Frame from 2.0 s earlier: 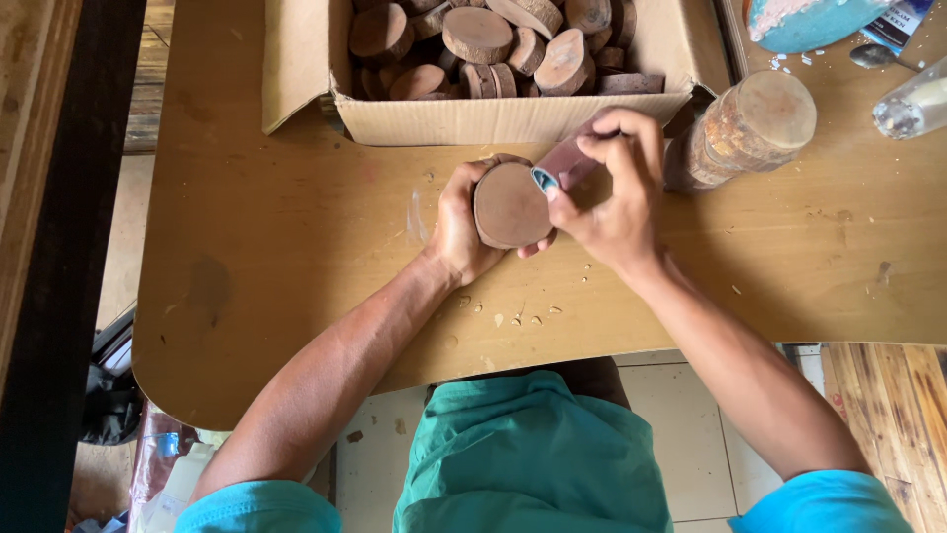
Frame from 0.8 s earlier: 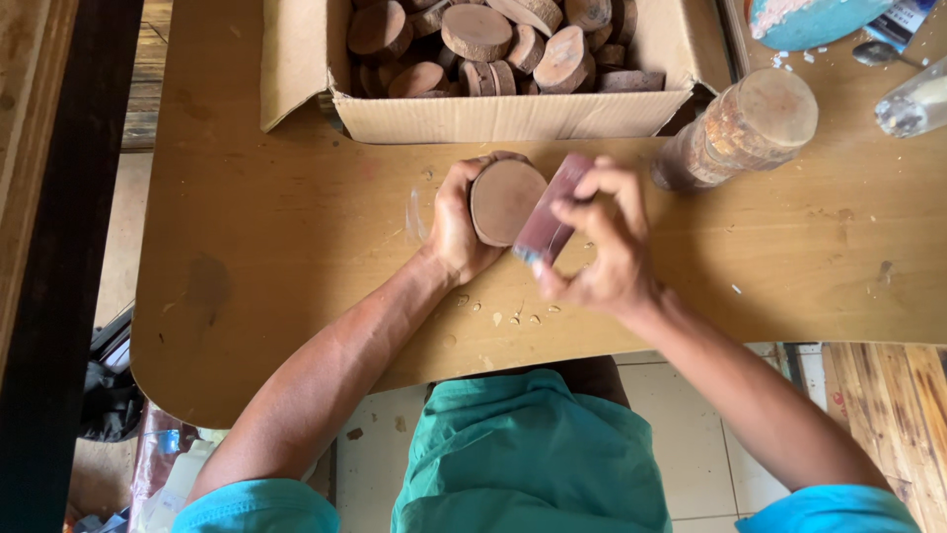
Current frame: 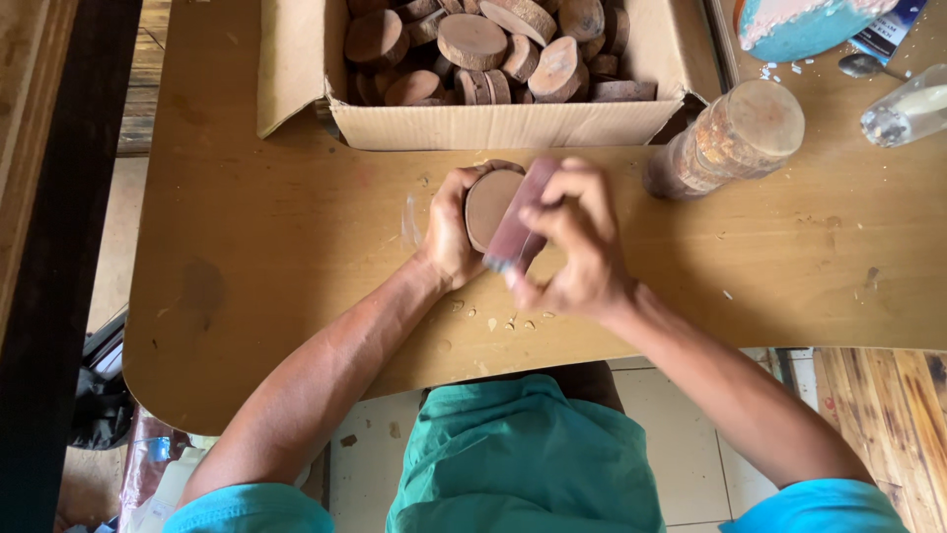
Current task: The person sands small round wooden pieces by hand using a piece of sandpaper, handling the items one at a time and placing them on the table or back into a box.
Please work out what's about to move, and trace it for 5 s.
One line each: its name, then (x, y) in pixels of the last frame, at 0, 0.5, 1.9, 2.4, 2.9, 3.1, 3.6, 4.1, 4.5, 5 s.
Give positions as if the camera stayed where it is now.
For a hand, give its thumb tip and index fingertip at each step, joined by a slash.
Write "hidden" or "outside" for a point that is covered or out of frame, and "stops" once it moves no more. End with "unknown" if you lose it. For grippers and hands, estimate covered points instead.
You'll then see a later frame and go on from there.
maroon sandpaper roll: (522, 216) (517, 220) (503, 208) (495, 212) (488, 218) (504, 173) (504, 179) (502, 198) (500, 226) (492, 233)
left hand: (480, 175)/(511, 169) (486, 175)/(517, 167) (495, 176)/(522, 179) (488, 180)/(514, 181) (483, 187)/(489, 193) (492, 179)/(503, 187) (486, 179)/(502, 183) (492, 176)/(518, 176) (489, 173)/(515, 172) (491, 168)/(520, 168)
right hand: (506, 268)/(529, 223) (502, 275)/(525, 228) (499, 235)/(520, 194) (480, 268)/(502, 222) (470, 275)/(487, 226) (491, 229)/(511, 176) (490, 232)/(510, 182) (491, 251)/(509, 205) (487, 288)/(502, 240) (482, 294)/(495, 246)

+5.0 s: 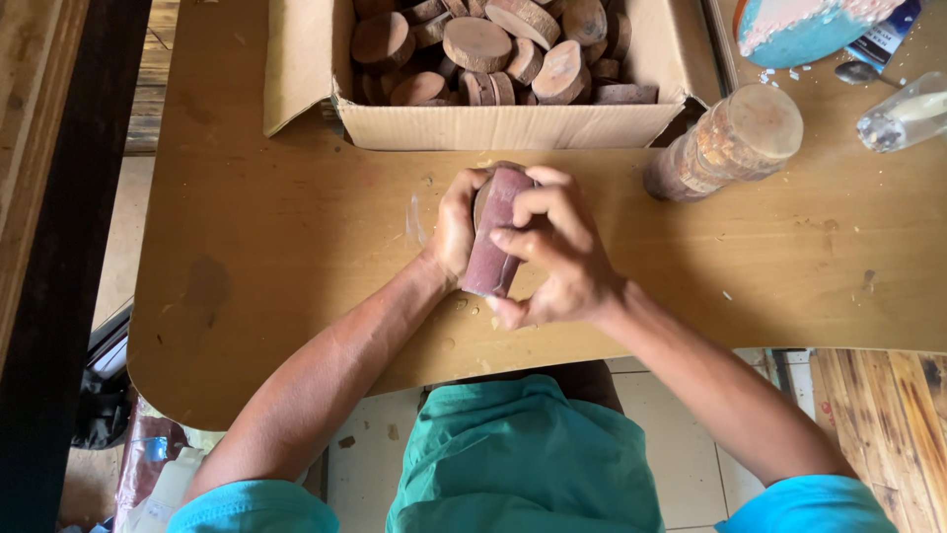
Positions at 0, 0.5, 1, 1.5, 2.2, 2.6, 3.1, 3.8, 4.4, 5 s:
maroon sandpaper roll: (497, 232) (495, 232) (506, 226) (519, 226) (546, 235) (562, 209) (552, 194) (515, 241) (531, 199) (539, 165)
left hand: (496, 169)/(523, 170) (500, 174)/(515, 188) (498, 173)/(526, 172) (490, 176)/(520, 169) (488, 176)/(520, 170) (485, 170)/(522, 170) (488, 172)/(525, 174) (493, 174)/(525, 169) (500, 177)/(527, 170) (500, 170)/(535, 174)
right hand: (486, 293)/(500, 245) (486, 299)/(494, 247) (501, 286)/(512, 238) (509, 286)/(521, 238) (526, 287)/(542, 236) (546, 240)/(571, 200) (542, 216)/(562, 183) (495, 294)/(511, 249) (515, 230)/(537, 192) (525, 196)/(547, 153)

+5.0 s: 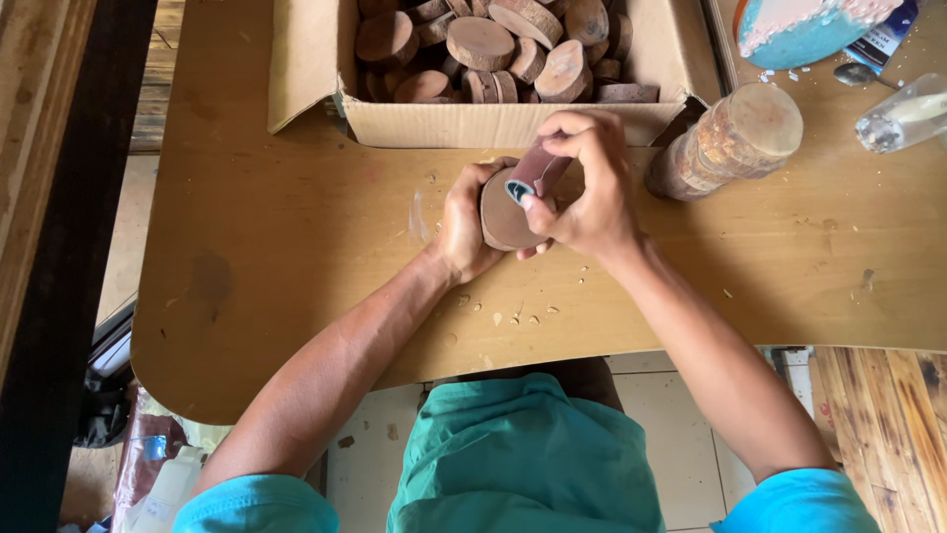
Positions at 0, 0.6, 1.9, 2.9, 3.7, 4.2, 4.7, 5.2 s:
maroon sandpaper roll: (542, 164) (530, 194) (514, 212) (555, 203) (514, 243) (578, 202) (562, 270) (544, 277)
left hand: (503, 169)/(537, 174) (500, 175)/(530, 172) (500, 175)/(534, 169) (498, 173)/(534, 169) (500, 173)/(531, 167) (488, 145)/(536, 163) (451, 130)/(515, 163) (491, 135)/(534, 161)
right hand: (528, 194)/(550, 152) (515, 222)/(541, 181) (492, 268)/(515, 216) (537, 233)/(564, 196) (489, 305)/(509, 248) (560, 246)/(579, 169) (547, 323)/(543, 238) (533, 332)/(530, 245)

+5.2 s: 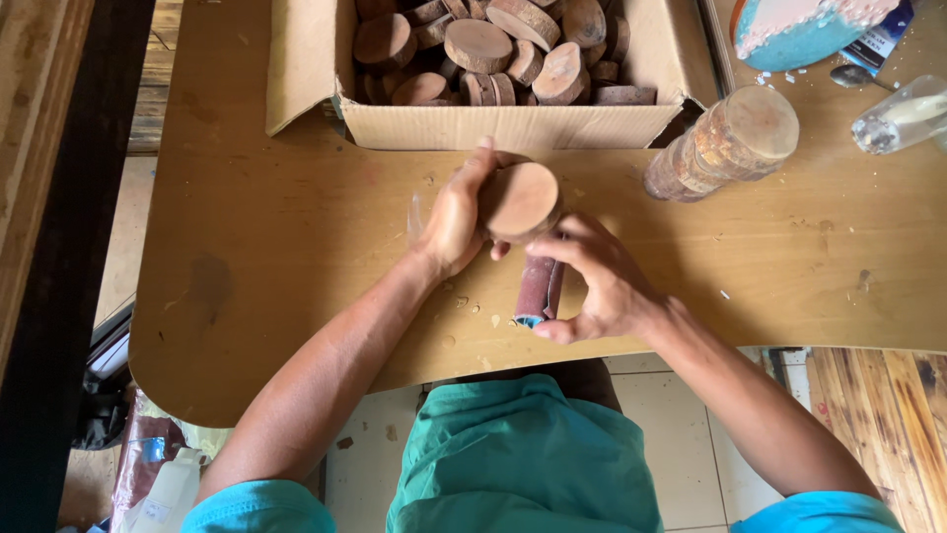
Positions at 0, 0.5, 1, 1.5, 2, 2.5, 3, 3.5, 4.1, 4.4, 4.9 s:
round wooden disc: (519, 201) (542, 189) (543, 192) (541, 189) (545, 205) (552, 215) (550, 213) (547, 211) stops
maroon sandpaper roll: (543, 280) (560, 273) (577, 259) (570, 266) (560, 232) (550, 243) (548, 220) (546, 202) (568, 180) (552, 224) (577, 197)
left hand: (490, 138)/(533, 164) (552, 241)/(541, 135) (548, 243)/(526, 153) (564, 252)/(534, 139) (558, 270)/(539, 163) (560, 285)/(557, 175) (554, 279)/(557, 176) (546, 272)/(545, 175) (549, 271)/(547, 171) (541, 271)/(541, 167) (540, 270)/(540, 169)
right hand: (533, 334)/(529, 248) (561, 323)/(560, 247) (588, 302)/(589, 222) (578, 304)/(576, 232) (539, 279)/(563, 216) (520, 292)/(545, 232) (520, 274)/(545, 211) (521, 232)/(543, 176) (545, 209)/(575, 165) (525, 262)/(546, 210) (551, 222)/(579, 182)

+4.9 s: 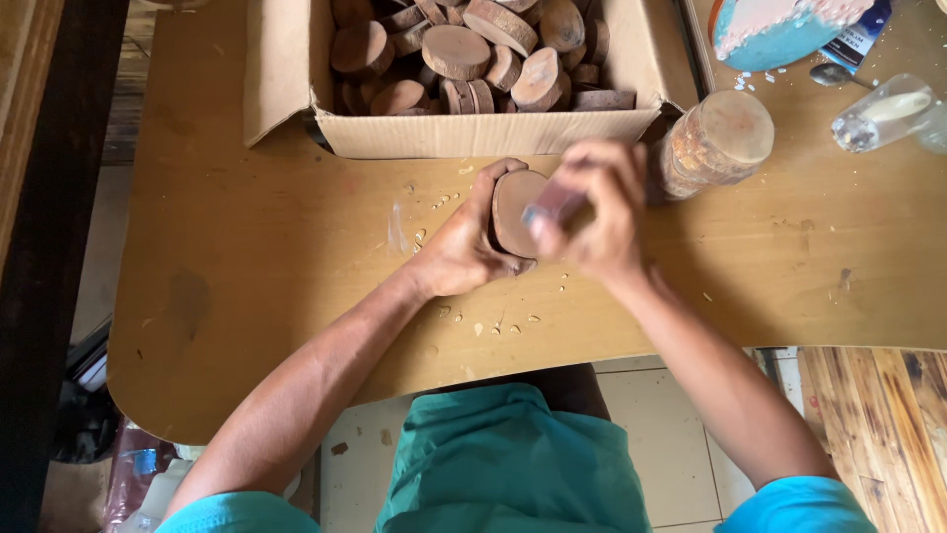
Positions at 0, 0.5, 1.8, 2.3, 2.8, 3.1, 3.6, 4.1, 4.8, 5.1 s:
maroon sandpaper roll: (558, 198) (546, 191) (534, 207) (529, 213) (557, 207) (537, 234) (557, 230) (553, 215) (538, 189) (527, 191)
right hand: (532, 224)/(560, 183) (522, 210)/(552, 169) (504, 242)/(531, 191) (498, 249)/(522, 199) (528, 233)/(557, 192) (499, 274)/(525, 231) (524, 273)/(550, 226) (525, 248)/(552, 201) (512, 212)/(541, 170) (498, 226)/(527, 171)

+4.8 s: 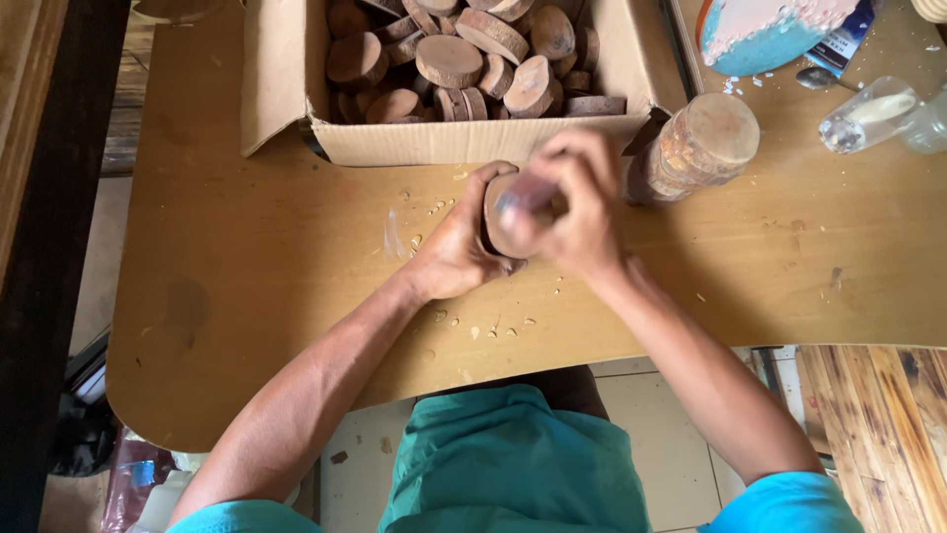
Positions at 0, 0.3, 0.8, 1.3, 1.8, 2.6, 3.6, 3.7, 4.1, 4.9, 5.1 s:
round wooden disc: (515, 215) (516, 218) (514, 205) (511, 202) (514, 206) (525, 200) (592, 196) (597, 195) stops
maroon sandpaper roll: (531, 188) (520, 190) (555, 189) (510, 214) (515, 211) (579, 245) (572, 318) (572, 320) (564, 312) (494, 278) (492, 283)
left hand: (518, 266)/(512, 170) (521, 268)/(518, 167) (524, 259)/(517, 163) (518, 253)/(507, 156) (514, 258)/(516, 159) (533, 260)/(515, 147) (586, 245)/(571, 162) (588, 238)/(571, 168) (586, 230)/(565, 174) (477, 97)/(436, 37) (484, 90)/(436, 26)
right hand: (505, 211)/(533, 170) (492, 225)/(520, 170) (530, 208)/(565, 170) (475, 247)/(506, 196) (484, 259)/(509, 198) (549, 283)/(579, 233) (547, 380)/(557, 310) (547, 378)/(558, 310) (539, 370)/(550, 305) (481, 323)/(486, 265) (477, 328)/(483, 269)

